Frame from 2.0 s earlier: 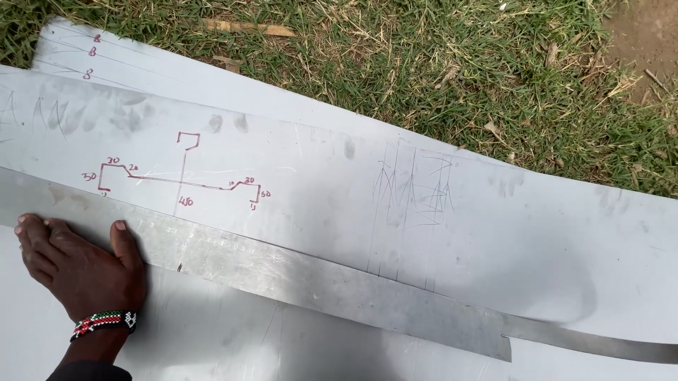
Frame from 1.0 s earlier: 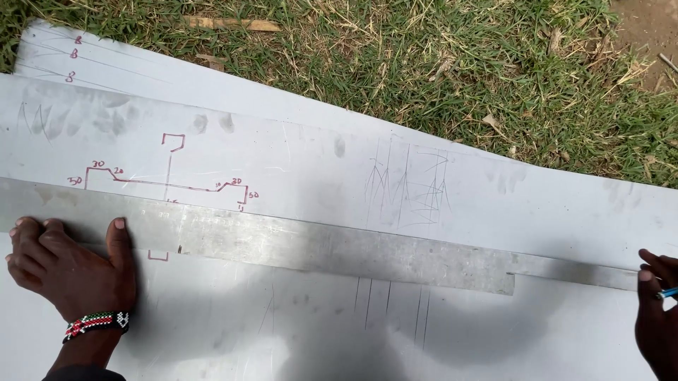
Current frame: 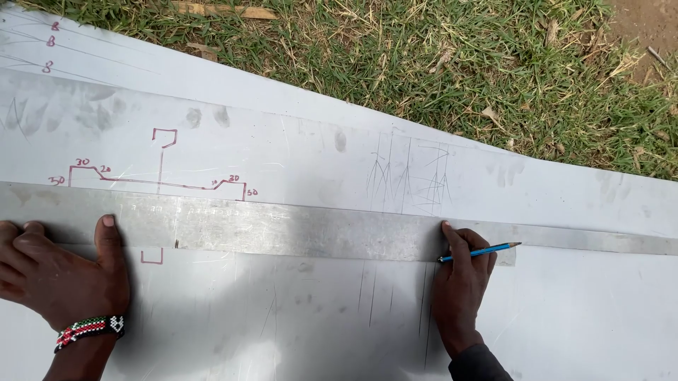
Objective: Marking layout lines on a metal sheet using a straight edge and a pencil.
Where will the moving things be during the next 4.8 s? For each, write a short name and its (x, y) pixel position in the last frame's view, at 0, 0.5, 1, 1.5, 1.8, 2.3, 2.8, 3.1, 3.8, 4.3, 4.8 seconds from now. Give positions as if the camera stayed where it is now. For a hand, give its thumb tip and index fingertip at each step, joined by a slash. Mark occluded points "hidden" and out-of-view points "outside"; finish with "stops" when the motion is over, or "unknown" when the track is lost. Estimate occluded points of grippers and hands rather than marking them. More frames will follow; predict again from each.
long metal straight edge: (334, 233) (341, 233) (321, 234) (321, 232) (322, 231) (335, 231) (336, 231) (335, 231) (334, 232) (216, 227) (113, 217)
blue pencil: (480, 252) (468, 249) (465, 252) (461, 255) (461, 255) (467, 250) (468, 252) (468, 251) (483, 255) (39, 129) outside
left hand: (106, 217)/(42, 233) (108, 217)/(46, 228) (104, 221)/(27, 213) (111, 220)/(28, 201) (110, 219)/(27, 200) (104, 223)/(23, 205) (108, 222)/(27, 204) (106, 221)/(23, 203) (112, 220)/(34, 207) (100, 222)/(10, 207) (82, 221)/(9, 210)
right hand: (458, 264)/(444, 225) (452, 273)/(435, 222) (453, 269)/(436, 222) (450, 258)/(437, 225) (451, 261)/(437, 224) (448, 268)/(433, 225) (450, 269)/(433, 227) (449, 270)/(433, 227) (454, 253)/(446, 231) (18, 117)/(21, 134) outside

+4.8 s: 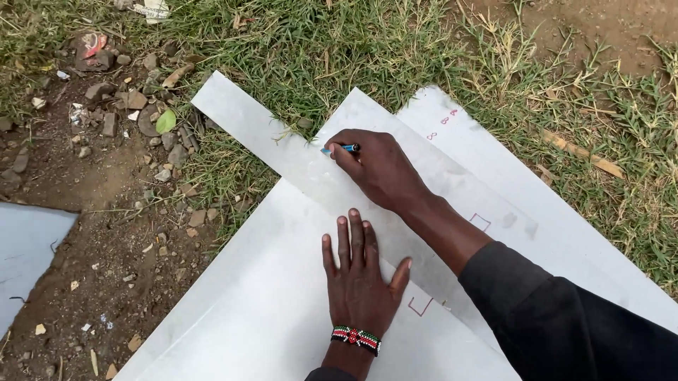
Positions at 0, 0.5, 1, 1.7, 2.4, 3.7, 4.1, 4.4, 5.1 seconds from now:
long metal straight edge: (440, 273) (437, 271) (439, 271) (465, 288) (434, 278) outside (583, 375) (570, 366) (569, 369)
blue pencil: (341, 149) (344, 143) (338, 146) (431, 209) (342, 151) outside outside outside outside
left hand: (408, 258)/(365, 222) (407, 257)/(365, 220) (407, 256)/(365, 221) (409, 256)/(366, 218) (407, 256)/(365, 221) (418, 267)/(381, 238) outside/(594, 380) outside/(591, 378) outside/(592, 377)
right hand: (334, 147)/(329, 156) (335, 140)/(332, 156) (326, 146)/(325, 152) (420, 204)/(419, 225) (331, 150)/(327, 159) outside outside outside outside

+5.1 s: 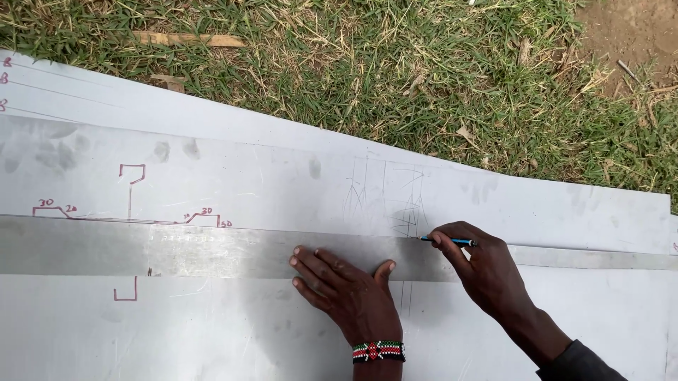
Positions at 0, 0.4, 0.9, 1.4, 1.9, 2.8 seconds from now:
long metal straight edge: (302, 254) (300, 253) (294, 251) (263, 249) (240, 256) (310, 258)
blue pencil: (446, 241) (421, 242) (332, 235) (243, 225) (195, 221) (472, 276)
left hand: (393, 258)/(314, 251) (393, 256)/(315, 250) (350, 262)/(313, 247) (374, 260)/(339, 241) (357, 259)/(316, 241) (391, 260)/(309, 255)
right hand: (435, 237)/(430, 245) (411, 238)/(402, 243) (327, 232)/(322, 237) (225, 229)/(225, 230) (174, 220)/(182, 226) (457, 270)/(446, 253)

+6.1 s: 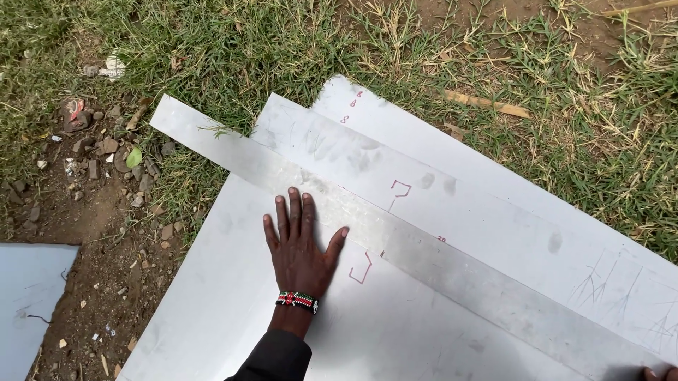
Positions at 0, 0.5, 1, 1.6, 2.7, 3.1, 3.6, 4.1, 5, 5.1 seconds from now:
long metal straight edge: (487, 294) (488, 293) (483, 294) (520, 303) (508, 299) (510, 300) (518, 302) (516, 305) (354, 225) (352, 224)
blue pencil: hidden hidden outside outside outside outside outside outside (255, 127) (252, 126)
left hand: (349, 228)/(307, 196) (353, 231)/(304, 197) (353, 230)/(299, 196) (356, 231)/(305, 199) (352, 229)/(300, 195) (355, 228)/(302, 194) (352, 232)/(301, 199) (354, 229)/(303, 195) (342, 224)/(289, 194) (340, 223)/(290, 195)

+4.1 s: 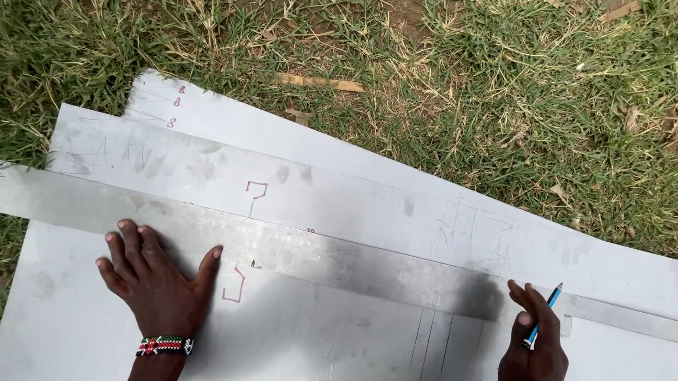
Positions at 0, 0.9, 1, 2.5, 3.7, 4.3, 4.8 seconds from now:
long metal straight edge: (394, 277) (208, 247) (204, 247) (225, 256) (223, 256) (367, 274) (390, 276)
blue pencil: (543, 315) (29, 156) (25, 155) (58, 175) (22, 162) (466, 316) (465, 320)
left hand: (217, 249)/(140, 226) (197, 248)/(119, 229) (193, 249)/(120, 231) (194, 247)/(121, 228) (198, 249)/(131, 228) (205, 248)/(129, 229) (358, 286)/(305, 262)
right hand: (522, 309)/(520, 284) (10, 156)/(29, 167) (9, 155)/(27, 166) (59, 175)/(90, 181) (10, 162)/(27, 174) (458, 327)/(444, 294) (484, 355)/(449, 307)

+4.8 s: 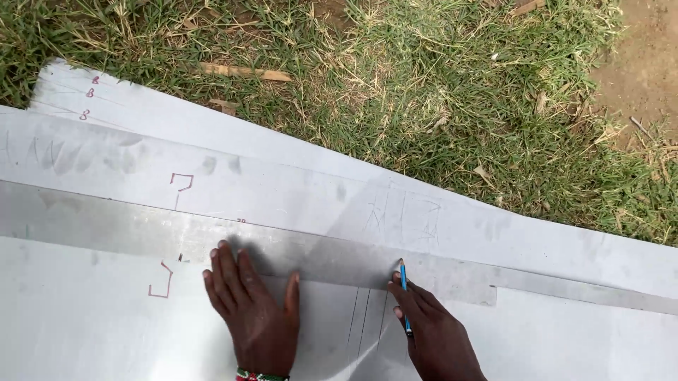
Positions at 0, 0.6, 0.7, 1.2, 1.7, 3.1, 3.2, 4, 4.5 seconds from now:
long metal straight edge: (328, 259) (330, 259) (331, 257) (332, 257) (333, 260) (283, 253) (281, 254) (330, 262) (330, 252)
blue pencil: (405, 297) (471, 266) (468, 266) (463, 262) (425, 258) (272, 213) (268, 202) (409, 238) (475, 278)
left hand: (294, 270)/(238, 250) (390, 270)/(317, 256) (390, 269)/(317, 255) (393, 267)/(318, 254) (393, 267)/(318, 254) (351, 270)/(321, 251) (361, 272)/(317, 251) (390, 270)/(320, 255) (393, 260)/(320, 245)
right hand: (422, 329)/(389, 287) (468, 262)/(452, 263) (463, 263)/(447, 263) (454, 259)/(445, 264) (412, 254)/(403, 255) (266, 212)/(267, 228) (259, 204)/(257, 222) (398, 243)/(385, 239) (451, 287)/(458, 259)

